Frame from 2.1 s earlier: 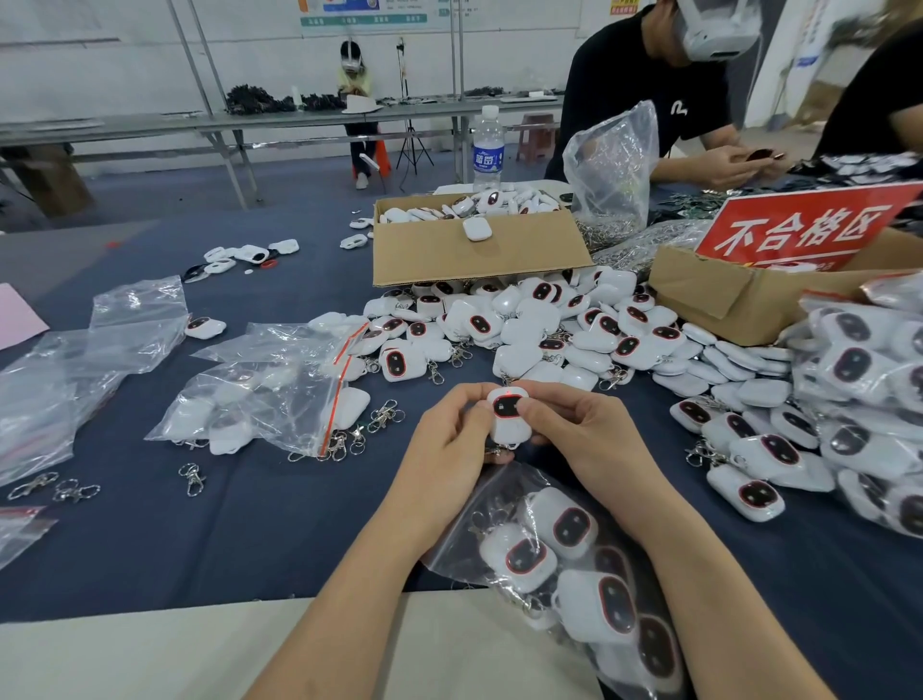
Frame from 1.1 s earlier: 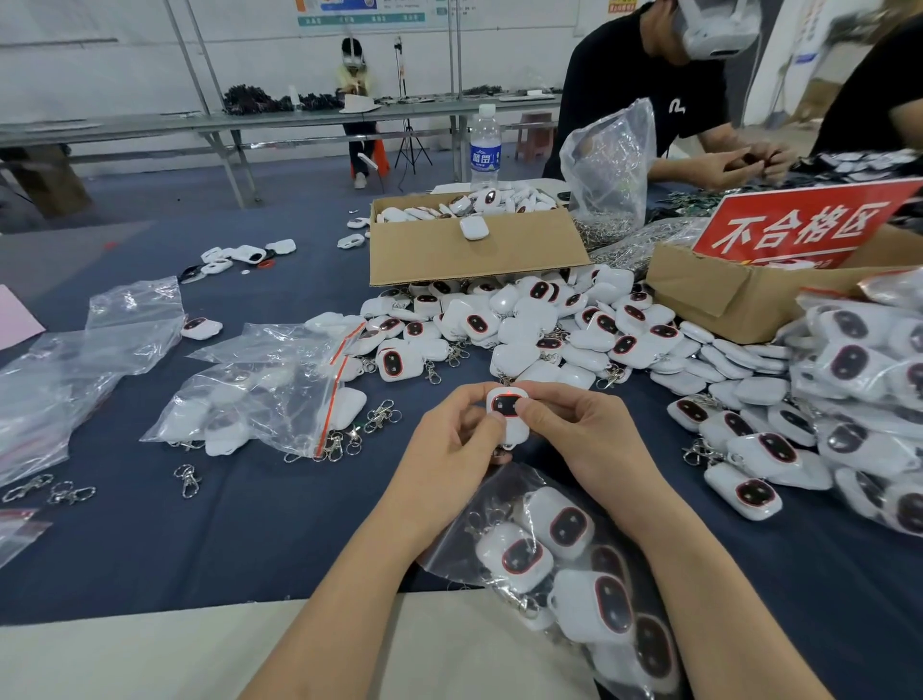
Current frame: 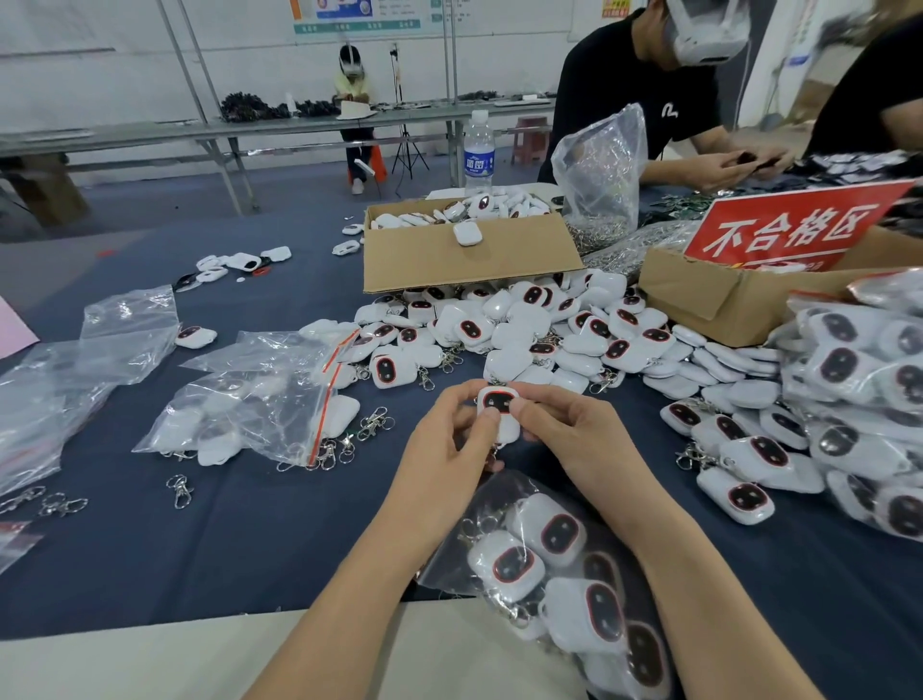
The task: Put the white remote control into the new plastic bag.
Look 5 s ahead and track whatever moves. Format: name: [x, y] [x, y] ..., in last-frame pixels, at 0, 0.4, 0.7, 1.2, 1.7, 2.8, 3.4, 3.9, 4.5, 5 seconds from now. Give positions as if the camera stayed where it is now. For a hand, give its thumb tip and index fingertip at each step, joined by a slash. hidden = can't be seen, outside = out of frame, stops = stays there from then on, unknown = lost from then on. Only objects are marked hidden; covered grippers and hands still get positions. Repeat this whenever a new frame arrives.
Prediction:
white remote control: [498, 413] [471, 215] hidden hidden hidden hidden hidden hidden hidden hidden
white remote control: [392, 368] [392, 368] [392, 368] [398, 376] [484, 410] [483, 421] [486, 414] [481, 419] [471, 428] [498, 421]
left hand: [493, 408]/[502, 388] [453, 205]/[470, 212] [434, 273]/[446, 266] [413, 386]/[396, 372] [495, 431]/[507, 389] [480, 415]/[495, 395] [488, 428]/[498, 386] [487, 425]/[494, 391] [474, 436]/[473, 418] [493, 439]/[498, 406]
right hand: [513, 400]/[502, 385] [571, 378]/[556, 366] [565, 382]/[548, 370] [547, 389]/[529, 380] [511, 398]/[496, 382] [493, 410]/[481, 410] [494, 405]/[489, 410] [488, 423]/[482, 413] [483, 446]/[476, 421] [489, 432]/[488, 407]

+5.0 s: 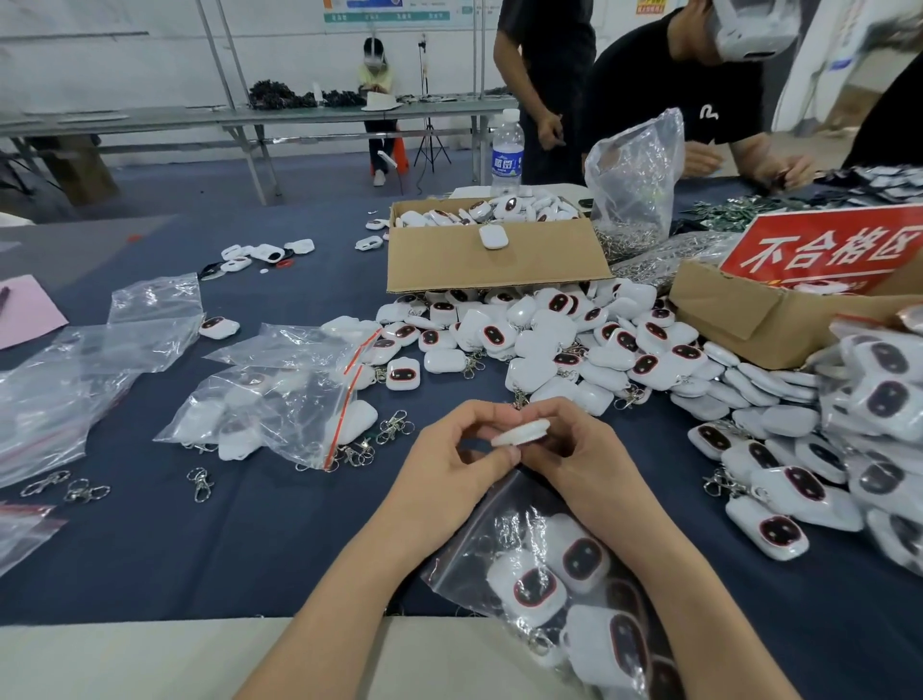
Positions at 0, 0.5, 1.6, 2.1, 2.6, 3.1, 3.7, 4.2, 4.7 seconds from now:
white remote control: [521, 433] [504, 416] [516, 501] [560, 536] stops
white remote control: [552, 391] [552, 391] [552, 391] [552, 391] [552, 391] [552, 391] [519, 419] stops
left hand: [515, 453]/[523, 420] [500, 422]/[506, 399] [501, 475]/[516, 465] [504, 456]/[520, 423] [471, 425]/[490, 408] [458, 427]/[491, 419] [460, 426]/[491, 421] [495, 417]/[505, 409] [516, 411]/[530, 401]
right hand: [511, 444]/[512, 420] [500, 439]/[506, 418] [511, 461]/[501, 436] [516, 453]/[503, 419] [570, 408]/[561, 400] [559, 411]/[547, 395] [519, 437]/[526, 401] [532, 411]/[520, 422] [527, 426]/[513, 420]

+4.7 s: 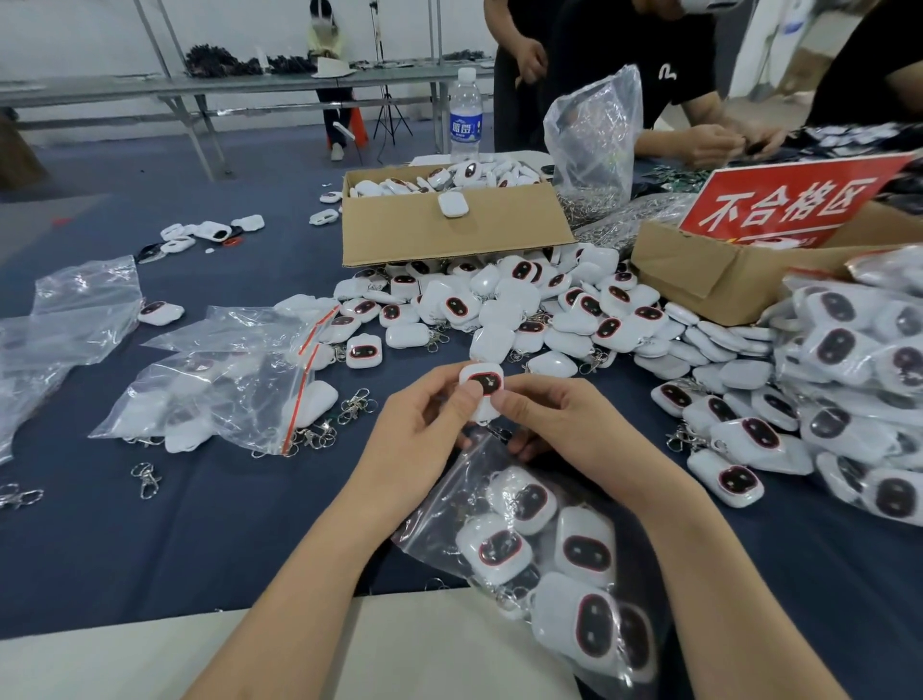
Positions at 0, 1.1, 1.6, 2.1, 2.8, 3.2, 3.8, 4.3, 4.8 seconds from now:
white remote control: [482, 390] [487, 396] [487, 400] [480, 404] [463, 403] [471, 406] [473, 409] [430, 421] [466, 486]
left hand: [478, 380]/[493, 370] [477, 386]/[499, 370] [478, 386]/[500, 371] [488, 413]/[497, 377] [459, 408]/[457, 379] [470, 408]/[468, 388] [473, 415]/[468, 392] [424, 413]/[440, 395] [446, 468]/[465, 463]
right hand: [491, 395]/[476, 391] [495, 379]/[487, 381] [494, 379]/[487, 392] [493, 384]/[488, 393] [479, 399]/[475, 395] [492, 400]/[480, 399] [496, 405]/[484, 398] [491, 420]/[480, 415] [479, 431]/[481, 439]

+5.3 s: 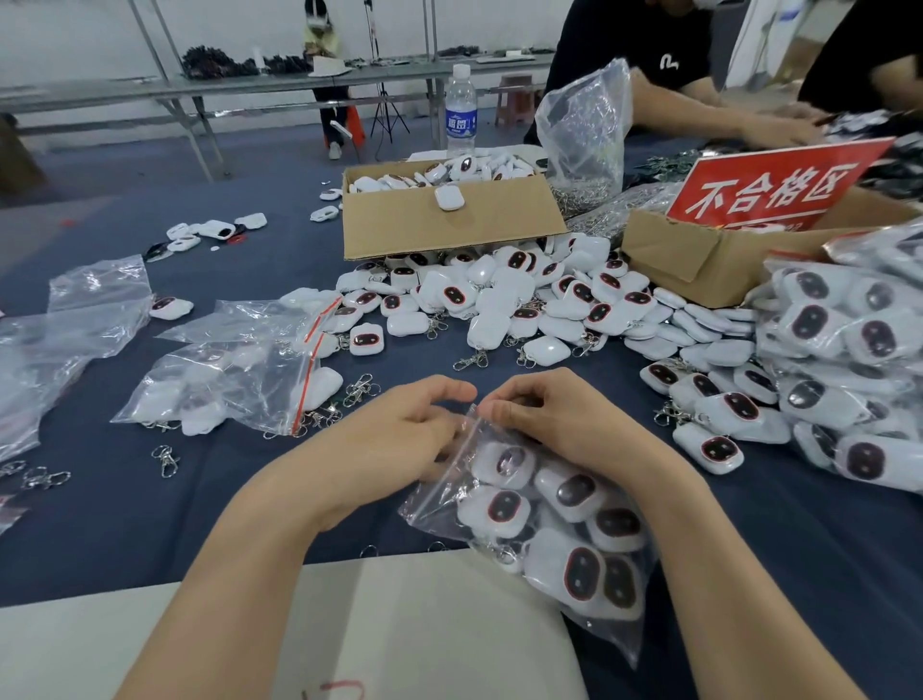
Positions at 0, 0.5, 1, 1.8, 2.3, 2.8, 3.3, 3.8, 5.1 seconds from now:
white remote control: [489, 329] [489, 329] [497, 352] [492, 376] [498, 378] [492, 377] [486, 371] [487, 367] hidden
clear zip bag of remotes: [534, 520] [537, 517] [537, 517] [537, 517] [537, 517] [537, 517] [537, 517] [537, 517] [564, 508]
left hand: [446, 417]/[477, 395] [482, 354]/[470, 328] [502, 354]/[510, 343] [488, 367]/[494, 370] [494, 368]/[499, 366] [506, 384]/[499, 359] [494, 385]/[491, 363] [491, 377]/[494, 349] [488, 421]/[523, 360]
right hand: [482, 405]/[477, 413] [521, 368]/[508, 375] [507, 353]/[499, 340] [502, 358]/[484, 353] [501, 357]/[491, 368] [501, 362]/[492, 367] [494, 370]/[491, 361] [497, 369]/[494, 361] [505, 391]/[491, 401]

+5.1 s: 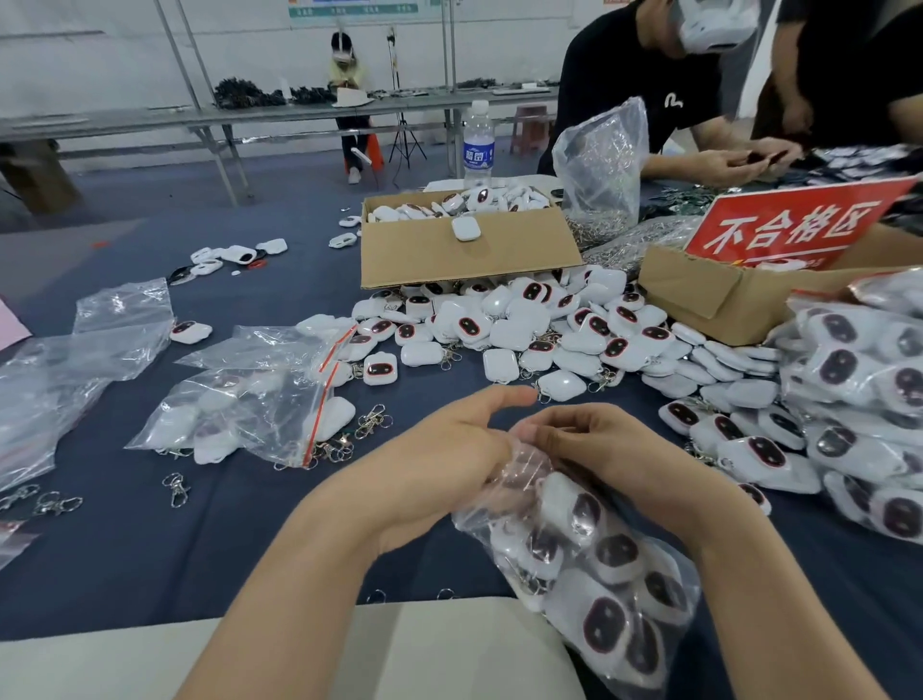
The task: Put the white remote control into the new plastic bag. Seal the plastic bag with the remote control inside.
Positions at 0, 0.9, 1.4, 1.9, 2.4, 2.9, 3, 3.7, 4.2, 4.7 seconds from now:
clear zip bag of remotes: [581, 560] [492, 365] [438, 388] [434, 412] [437, 417] stops
left hand: [502, 463]/[539, 399] [430, 288]/[441, 317] [382, 309]/[396, 337] [370, 321]/[381, 353] [428, 344]/[429, 327] [429, 340]/[433, 356] [429, 337]/[429, 357] [432, 345]/[433, 361] [417, 347]/[415, 364] [405, 347]/[399, 360]
right hand: [521, 432]/[505, 440] [580, 264]/[565, 254] [504, 315]/[485, 325] [488, 312]/[471, 341] [471, 325]/[458, 339] [454, 337]/[449, 334] [456, 336]/[444, 336] [443, 337]/[432, 343] [440, 346]/[422, 347] [433, 348]/[417, 348]

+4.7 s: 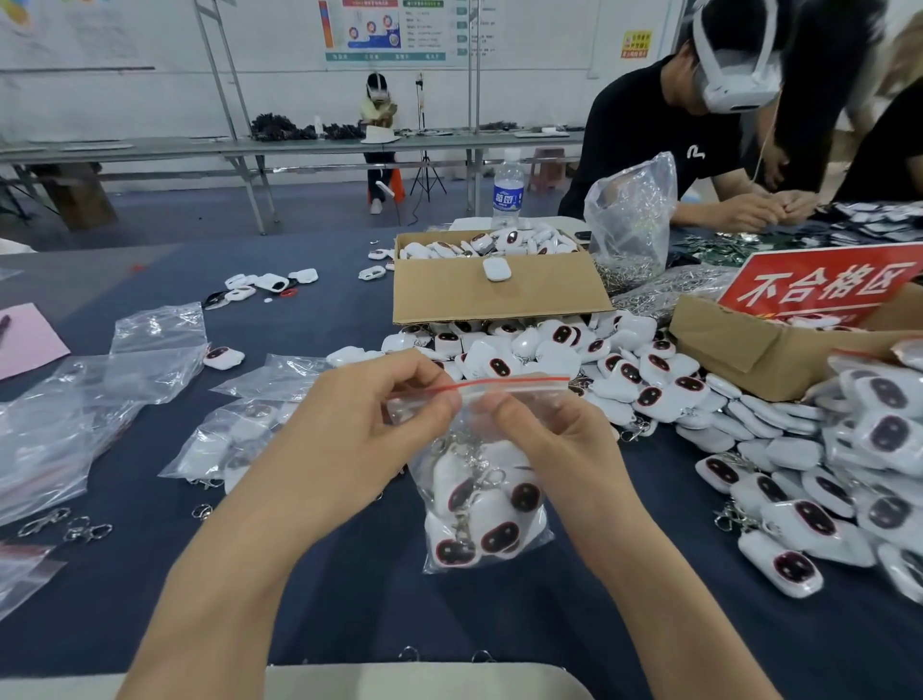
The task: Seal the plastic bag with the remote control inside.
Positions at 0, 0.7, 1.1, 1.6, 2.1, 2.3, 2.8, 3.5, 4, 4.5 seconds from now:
clear zip bag of remotes: [483, 475] [492, 467] [488, 461] [501, 468] [496, 452] [489, 450] [458, 442] [453, 445] [491, 445] [553, 403]
left hand: [456, 396]/[450, 409] [450, 388]/[448, 406] [439, 371]/[438, 395] [501, 382]/[501, 395] [477, 345]/[485, 378] [456, 343]/[467, 378] [419, 329]/[427, 370] [401, 329]/[430, 375] [433, 366]/[459, 375] [434, 335]/[465, 341]
right hand: [481, 397]/[466, 396] [490, 385]/[476, 406] [501, 381]/[479, 397] [509, 396]/[507, 392] [490, 385]/[506, 406] [486, 393]/[501, 410] [493, 407]/[532, 418] [524, 378]/[537, 394] [562, 359]/[550, 367] [535, 413]/[533, 418]

